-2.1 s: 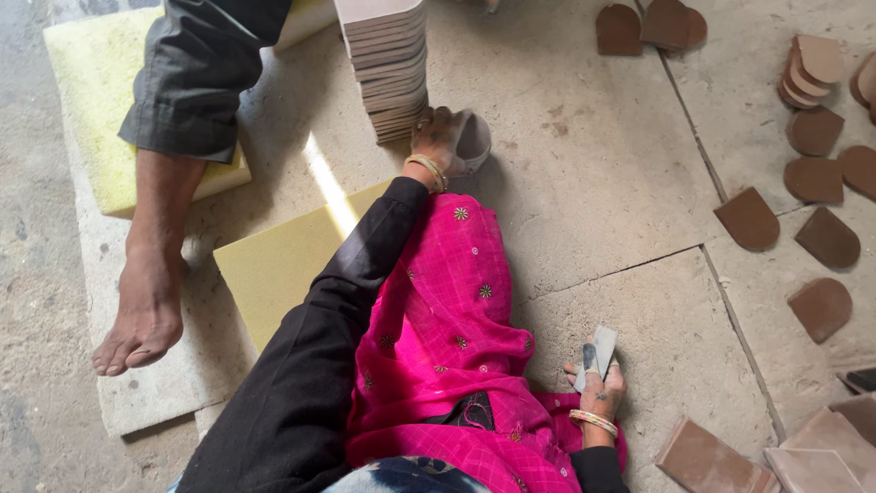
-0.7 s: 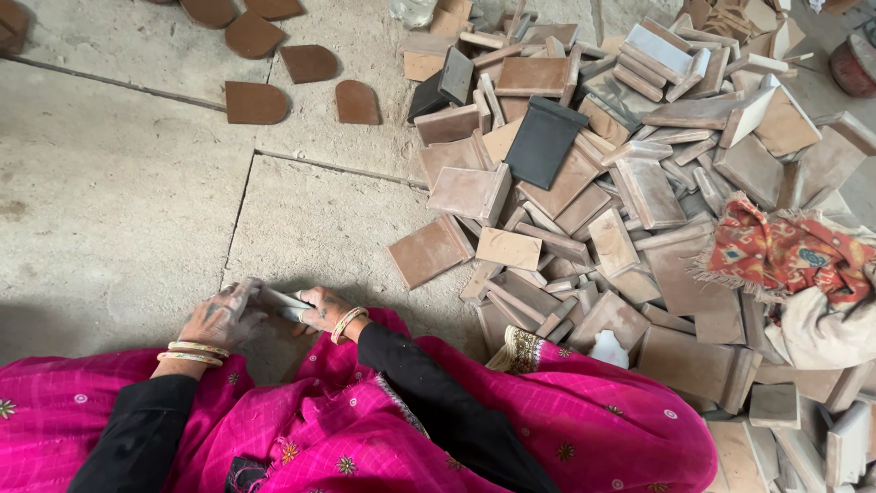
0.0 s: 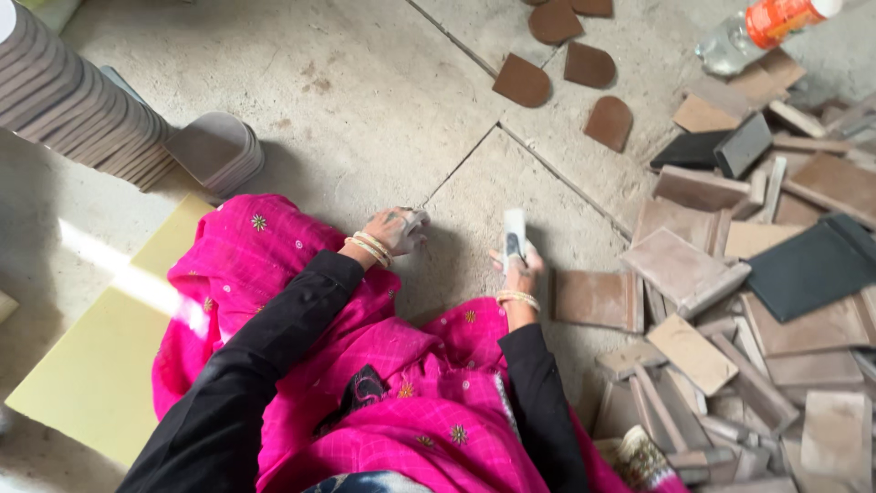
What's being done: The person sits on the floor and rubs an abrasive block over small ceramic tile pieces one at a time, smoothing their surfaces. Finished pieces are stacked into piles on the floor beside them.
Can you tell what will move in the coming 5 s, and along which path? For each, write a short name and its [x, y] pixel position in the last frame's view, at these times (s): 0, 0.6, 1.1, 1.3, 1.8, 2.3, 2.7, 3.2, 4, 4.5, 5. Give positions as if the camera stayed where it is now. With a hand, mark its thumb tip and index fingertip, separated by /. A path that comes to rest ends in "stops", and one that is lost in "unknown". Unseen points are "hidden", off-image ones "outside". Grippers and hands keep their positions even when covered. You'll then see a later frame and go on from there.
grey abrasive block: [513, 236] [490, 264] [481, 247] [487, 235] [457, 245] [493, 241] [481, 250] [479, 239] [462, 231] [483, 201] [494, 215]
brown arch-shaped tile: [521, 81] [531, 90] [508, 117] [461, 162] [451, 198] [455, 197] [464, 209] [464, 209] [466, 204] [466, 208] [467, 217]
left hand: [430, 238]/[431, 219] [504, 122]/[522, 75] [487, 150]/[484, 84] [454, 195]/[430, 134] [416, 233]/[421, 187] [454, 229]/[461, 205] [453, 244]/[459, 200] [441, 244]/[453, 217] [444, 238]/[444, 202] [445, 252]/[441, 227] [445, 253]/[449, 236]
right hand: [512, 239]/[509, 228] [488, 275]/[483, 268] [476, 256]/[479, 240] [484, 250]/[491, 228] [460, 251]/[455, 250] [497, 268]/[499, 236] [473, 289]/[476, 253] [468, 276]/[471, 247] [464, 258]/[461, 225] [482, 242]/[478, 216] [477, 259]/[485, 239]

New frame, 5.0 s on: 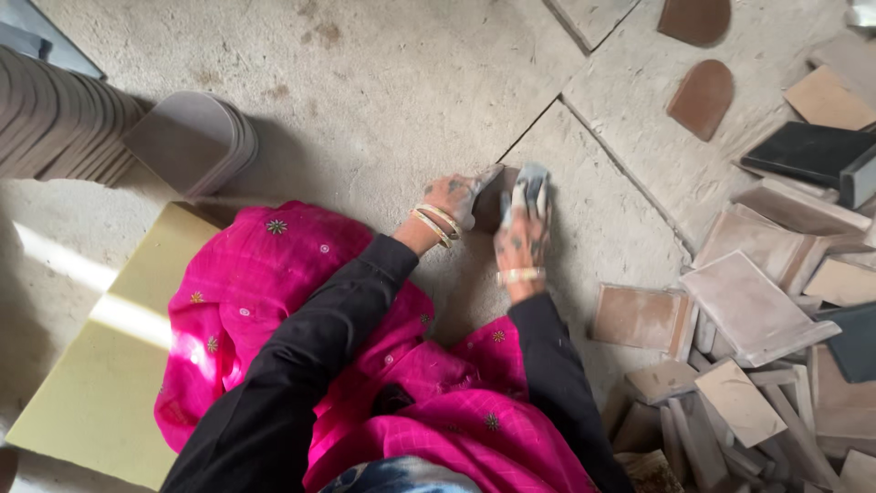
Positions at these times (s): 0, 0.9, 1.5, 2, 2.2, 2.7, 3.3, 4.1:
grey abrasive block: [530, 186] [492, 186] [526, 206] [516, 209] [512, 200] [492, 186] [494, 173] [517, 183]
left hand: [467, 219]/[473, 198] [460, 208]/[458, 160] [467, 226]/[462, 202] [472, 225]/[472, 194] [465, 224]/[469, 193] [460, 229]/[458, 211] [461, 227]/[454, 207] [465, 220]/[461, 198]
right hand: [505, 237]/[515, 213] [503, 215]/[498, 190] [517, 237]/[525, 200] [505, 249]/[512, 212] [507, 236]/[515, 203] [499, 220]/[487, 190] [499, 209]/[490, 179] [500, 238]/[508, 201]

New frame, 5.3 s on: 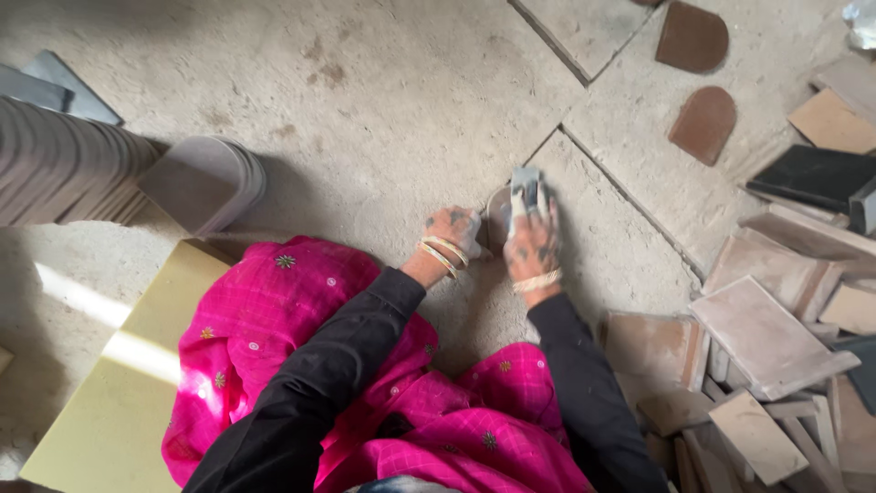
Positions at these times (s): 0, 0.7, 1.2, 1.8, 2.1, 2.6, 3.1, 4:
grey abrasive block: [526, 189] [522, 211] [544, 264] [527, 249] [515, 211] [496, 224] [535, 220] [532, 216]
brown arch-shaped tile: [505, 218] [506, 214] [519, 218] [484, 228] [494, 224] [509, 224] stops
left hand: [483, 247]/[475, 225] [476, 247]/[473, 212] [512, 214]/[549, 200] [458, 244]/[447, 218] [475, 249]/[463, 231] [464, 245]/[464, 230] [455, 255]/[455, 247] [476, 251]/[465, 243]
right hand: [513, 234]/[515, 209] [517, 254]/[526, 216] [547, 285]/[551, 266] [524, 283]/[527, 259] [507, 252]/[504, 222] [504, 251]/[494, 214] [516, 269]/[515, 235] [520, 260]/[521, 224]

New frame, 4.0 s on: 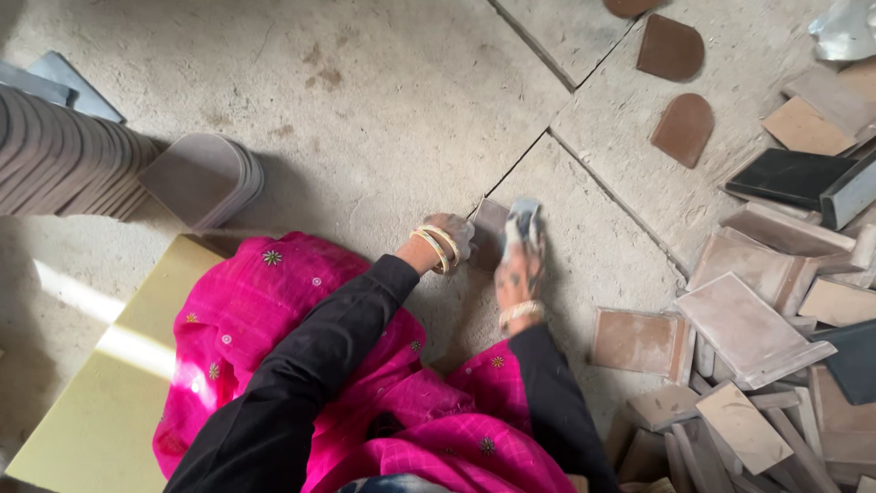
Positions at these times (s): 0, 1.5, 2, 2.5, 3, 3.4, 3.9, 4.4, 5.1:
grey abrasive block: [523, 219] [512, 253] [525, 223] [495, 234] [491, 219] [493, 216] [501, 224] [513, 242] [505, 263]
left hand: [469, 255]/[458, 248] [470, 259]/[457, 236] [462, 256]/[455, 246] [466, 248]/[464, 220] [450, 247]/[455, 229] [461, 188]/[464, 170] [471, 217]/[484, 185] [476, 215]/[483, 196] [470, 234]/[469, 206]
right hand: [511, 263]/[512, 227] [508, 272]/[511, 234] [509, 273]/[509, 238] [502, 263]/[492, 228] [497, 266]/[486, 245] [497, 251]/[492, 224] [497, 266]/[497, 229] [496, 292]/[490, 267] [504, 293]/[501, 272]

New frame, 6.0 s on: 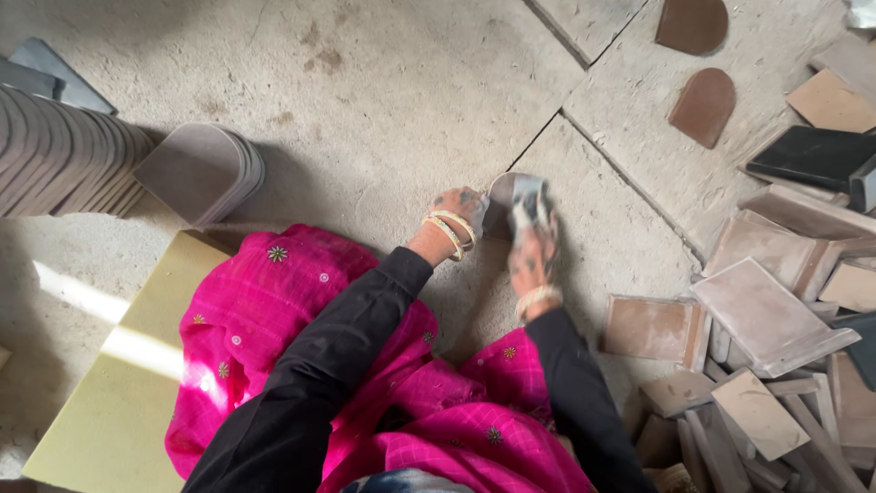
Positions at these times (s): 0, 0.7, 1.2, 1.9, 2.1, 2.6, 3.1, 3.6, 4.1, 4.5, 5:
grey abrasive block: [528, 199] [520, 178] [533, 203] [527, 189] [504, 233] [513, 176] [493, 239] [483, 291] [502, 191] [525, 199] [510, 224]
brown arch-shaped tile: [509, 203] [502, 203] [509, 205] [508, 205] [516, 207] [516, 207] [516, 207] [502, 170] [506, 204] [496, 210] [503, 216]
left hand: [472, 229]/[475, 212] [467, 226]/[465, 210] [481, 236]/[475, 213] [473, 241]/[477, 225] [460, 224]/[453, 212] [472, 134]/[469, 133] [480, 161]/[500, 134] [495, 204]/[498, 137] [460, 201]/[462, 186] [463, 214]/[460, 202] [462, 218]/[466, 198]
right hand: [524, 246]/[517, 217] [513, 224]/[509, 207] [505, 252]/[520, 211] [518, 245]/[510, 217] [515, 261]/[504, 233] [499, 243]/[491, 221] [500, 276]/[489, 250] [483, 312]/[478, 295] [501, 234]/[492, 199] [502, 248]/[508, 219] [507, 256]/[506, 220]

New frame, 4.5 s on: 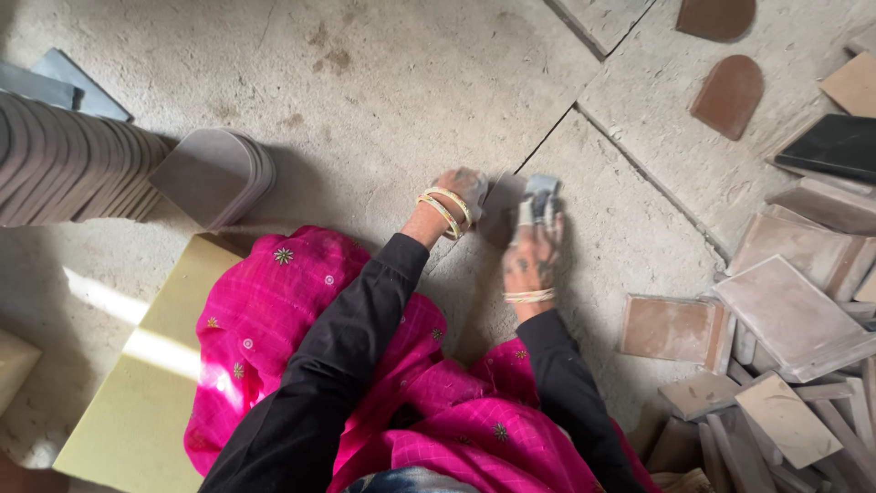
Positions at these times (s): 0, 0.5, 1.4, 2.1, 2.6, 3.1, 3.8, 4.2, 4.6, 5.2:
grey abrasive block: [539, 196] [523, 221] [501, 190] [530, 257] [509, 225] [537, 205] [530, 233] [535, 232] [521, 234] [592, 260]
brown arch-shaped tile: [509, 207] [517, 213] [520, 212] [515, 206] [507, 220] [512, 234] [508, 237] [511, 234] [505, 239] [533, 230]
left hand: [477, 211]/[473, 199] [475, 216]/[480, 195] [465, 172]/[463, 164] [508, 213]/[497, 163] [497, 249]/[501, 223] [493, 255]/[515, 214] [510, 260]/[514, 245] [511, 256]/[512, 240] [507, 262]/[522, 244] [520, 251]/[547, 217]
right hand: [516, 246]/[522, 216] [521, 254]/[519, 218] [503, 242]/[492, 209] [539, 290]/[531, 277] [524, 270]/[516, 241] [531, 259]/[531, 241] [542, 277]/[534, 249] [544, 273]/[534, 243] [534, 269]/[520, 244] [588, 303]/[586, 271]

